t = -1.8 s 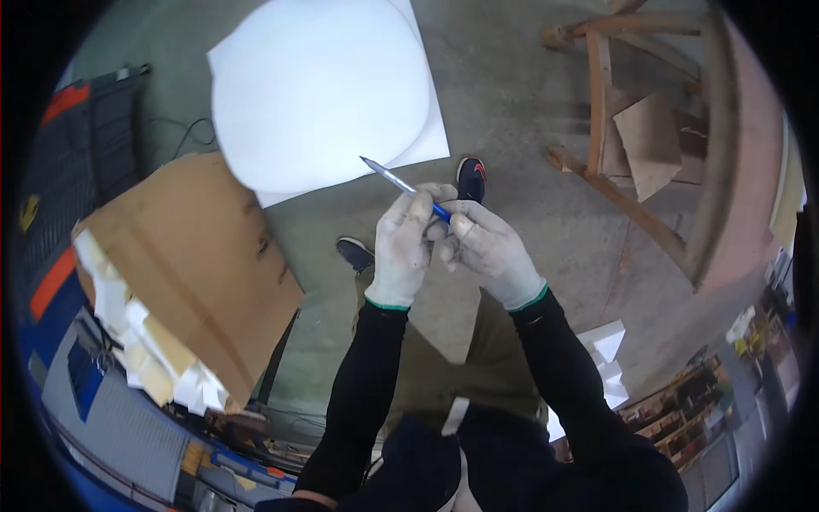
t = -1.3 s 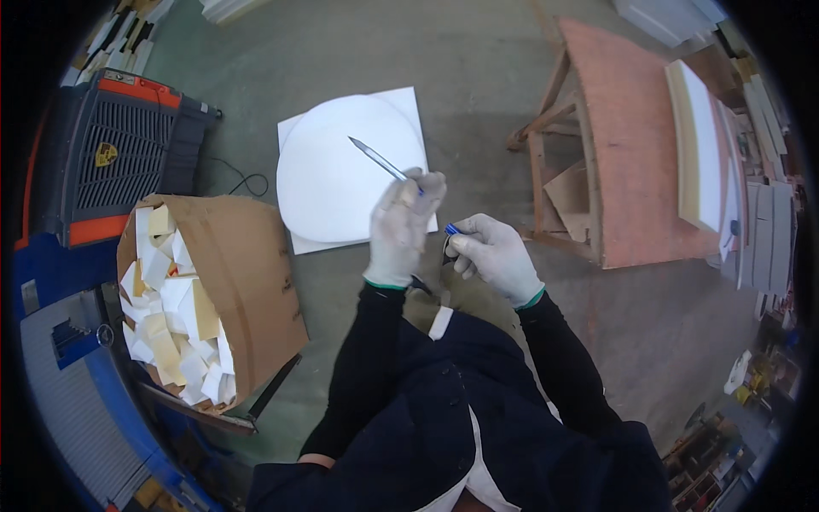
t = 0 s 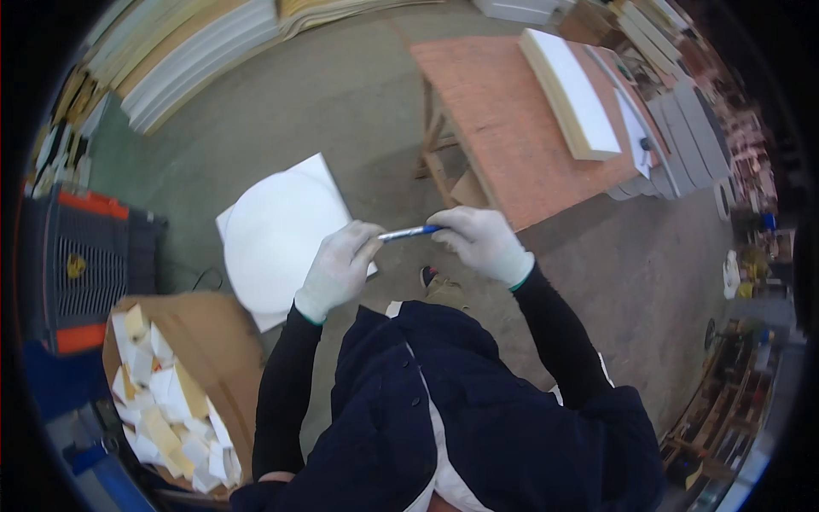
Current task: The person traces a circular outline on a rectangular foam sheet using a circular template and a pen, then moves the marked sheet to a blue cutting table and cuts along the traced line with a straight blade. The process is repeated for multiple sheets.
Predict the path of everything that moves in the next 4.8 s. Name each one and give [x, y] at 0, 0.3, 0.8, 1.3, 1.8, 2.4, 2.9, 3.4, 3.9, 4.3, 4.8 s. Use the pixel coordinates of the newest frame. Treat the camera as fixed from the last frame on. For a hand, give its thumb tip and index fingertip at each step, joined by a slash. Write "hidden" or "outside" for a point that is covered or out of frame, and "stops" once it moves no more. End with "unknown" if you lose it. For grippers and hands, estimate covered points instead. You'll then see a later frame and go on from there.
blue and silver pen: [404, 233] [467, 232] [560, 151] [560, 151] [560, 151] [560, 151] [560, 151] [560, 151] hidden hidden hidden
round white foam template: [282, 241] [282, 241] [282, 241] [282, 241] [289, 240] [293, 173] [770, 268] [688, 286] stops
square white foam sheet with traced circle: [314, 173] [314, 173] [314, 173] [314, 173] [314, 173] [314, 173] [314, 173] [314, 173] [314, 173] [316, 267] [292, 269]
left hand: [378, 244]/[382, 234] [458, 224]/[458, 209] [364, 289]/[348, 287] [331, 306]/[326, 306] [295, 287]/[298, 291] [242, 254]/[247, 240] [741, 317]/[744, 276] [362, 374]/[350, 371] [465, 492]/[468, 491] [467, 455]/[474, 454] [507, 454]/[512, 449]
right hand: [443, 238]/[438, 224] [499, 232]/[496, 228] [546, 187]/[568, 183] [473, 259]/[482, 230] [514, 400]/[541, 395] [477, 248]/[447, 220] [741, 364]/[738, 347] [526, 326]/[529, 328] [383, 251]/[399, 242] [365, 247]/[381, 249] [335, 262]/[334, 269]

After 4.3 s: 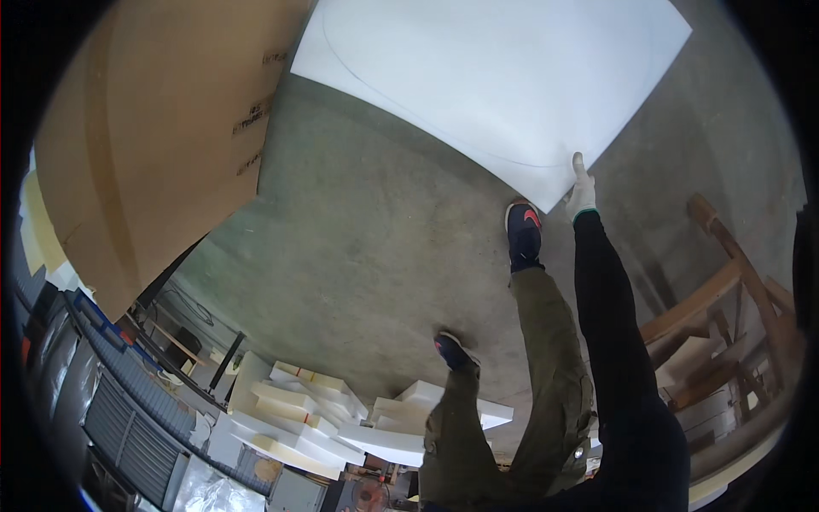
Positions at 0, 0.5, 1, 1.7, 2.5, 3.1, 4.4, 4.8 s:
square white foam sheet with traced circle: [493, 70] [436, 67] [250, 441] [186, 394] [63, 348] [60, 274] [57, 265] [53, 241]
blue sliding cutting table: [29, 246] [29, 246] [29, 246] [29, 246] [29, 246] [29, 246] [69, 273] [68, 269]
left hand: [363, 482]/[368, 480] [386, 481]/[392, 477] [387, 455]/[384, 451] [301, 455]/[310, 444] [103, 380]/[98, 370] [119, 332]/[120, 333] [77, 293]/[80, 292] [77, 295]/[81, 297]
right hand: [579, 155]/[577, 172] [582, 208]/[554, 191] [202, 490]/[188, 470] [167, 417]/[161, 413] [58, 362]/[54, 353] [59, 301]/[59, 293] [58, 291]/[59, 285] [54, 261]/[58, 257]

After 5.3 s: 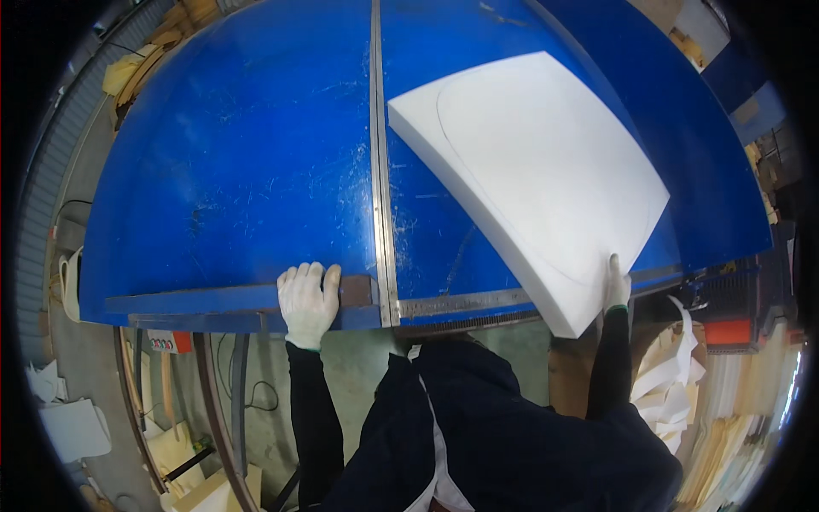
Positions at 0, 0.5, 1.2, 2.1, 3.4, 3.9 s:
square white foam sheet with traced circle: [537, 179] [524, 160] [486, 121] [460, 95] stops
blue sliding cutting table: [365, 154] [342, 131] stops
left hand: [334, 270]/[325, 278] [360, 238]/[336, 250] [409, 145]/[414, 155] [385, 109]/[388, 115] [383, 112]/[387, 119] [400, 110]/[403, 118]
right hand: [613, 258]/[615, 265] [592, 248]/[594, 247] [596, 188]/[595, 196] [581, 134]/[583, 146] [585, 146]/[587, 157] [587, 131]/[589, 142]

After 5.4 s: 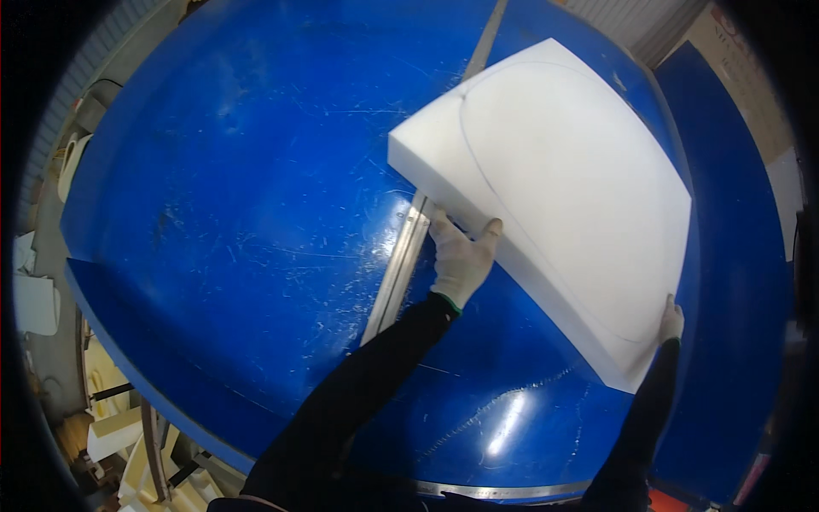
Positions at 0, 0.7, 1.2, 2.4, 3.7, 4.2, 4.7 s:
square white foam sheet with traced circle: [563, 198] [561, 209] [568, 230] [565, 255] [563, 271] [565, 269] [570, 271]
left hand: [493, 223]/[441, 206] [487, 221]/[439, 194] [469, 210]/[429, 185] [473, 240]/[458, 239] [455, 218]/[446, 227] [450, 198]/[440, 206] [444, 174]/[435, 184]
right hand: [669, 295]/[664, 305] [667, 313]/[658, 327] [654, 345]/[644, 357] [641, 361]/[623, 368] [621, 384]/[609, 382] [610, 395]/[596, 394] [588, 409]/[573, 409]

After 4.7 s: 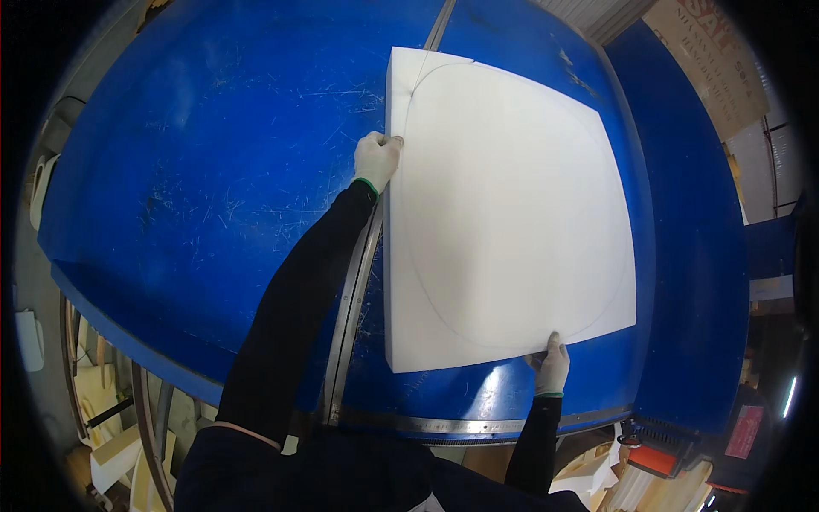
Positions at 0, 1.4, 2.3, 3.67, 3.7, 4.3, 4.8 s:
square white foam sheet with traced circle: [514, 205] [510, 201] [511, 186] [512, 178] [512, 178] [512, 168] [514, 163]
left hand: [399, 139]/[392, 148] [398, 180]/[387, 187] [398, 149]/[386, 153] [386, 255]/[365, 229] [386, 254]/[365, 228] [384, 232]/[365, 210] [382, 206]/[368, 188]
right hand: [558, 332]/[544, 336] [576, 316]/[565, 317] [568, 306]/[554, 310] [599, 303]/[585, 304] [599, 302]/[585, 304] [598, 297]/[583, 299] [596, 294]/[583, 297]

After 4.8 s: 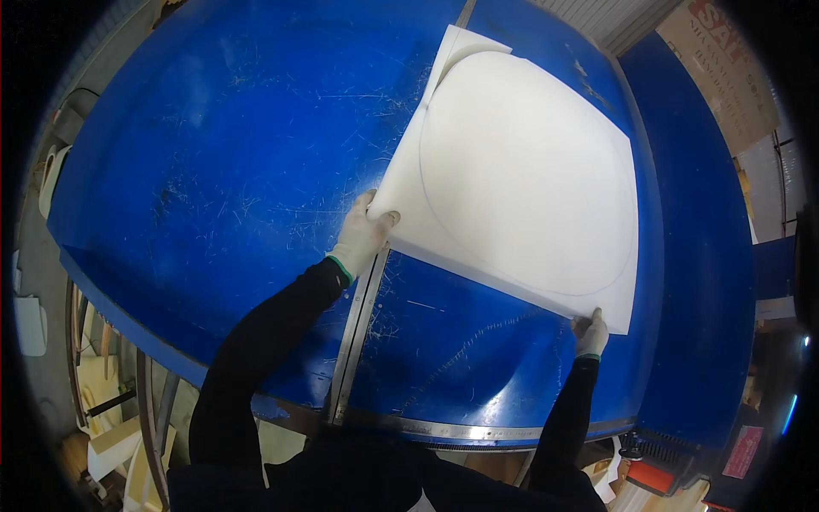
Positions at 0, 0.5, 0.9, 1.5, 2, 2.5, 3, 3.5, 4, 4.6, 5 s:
square white foam sheet with traced circle: [525, 177] [525, 173] [525, 171] [532, 177] [525, 175] [530, 180] [527, 184] [529, 185] [531, 189] [527, 196] [526, 200]
left hand: [395, 215]/[381, 197] [391, 189]/[378, 174] [388, 170]/[376, 158] [417, 190]/[392, 198] [407, 179]/[380, 181] [403, 166]/[379, 168] [402, 154]/[382, 155] [405, 142]/[391, 145] [385, 131]/[392, 139] [380, 121]/[385, 131] [382, 116]/[388, 123]
right hand: [600, 307]/[588, 310] [594, 308]/[583, 312] [589, 309]/[579, 314] [627, 319]/[627, 334] [612, 312]/[610, 322] [610, 322]/[599, 333] [600, 334]/[592, 345] [595, 340]/[586, 352] [588, 350]/[580, 360] [569, 365]/[561, 375] [558, 373]/[549, 384]

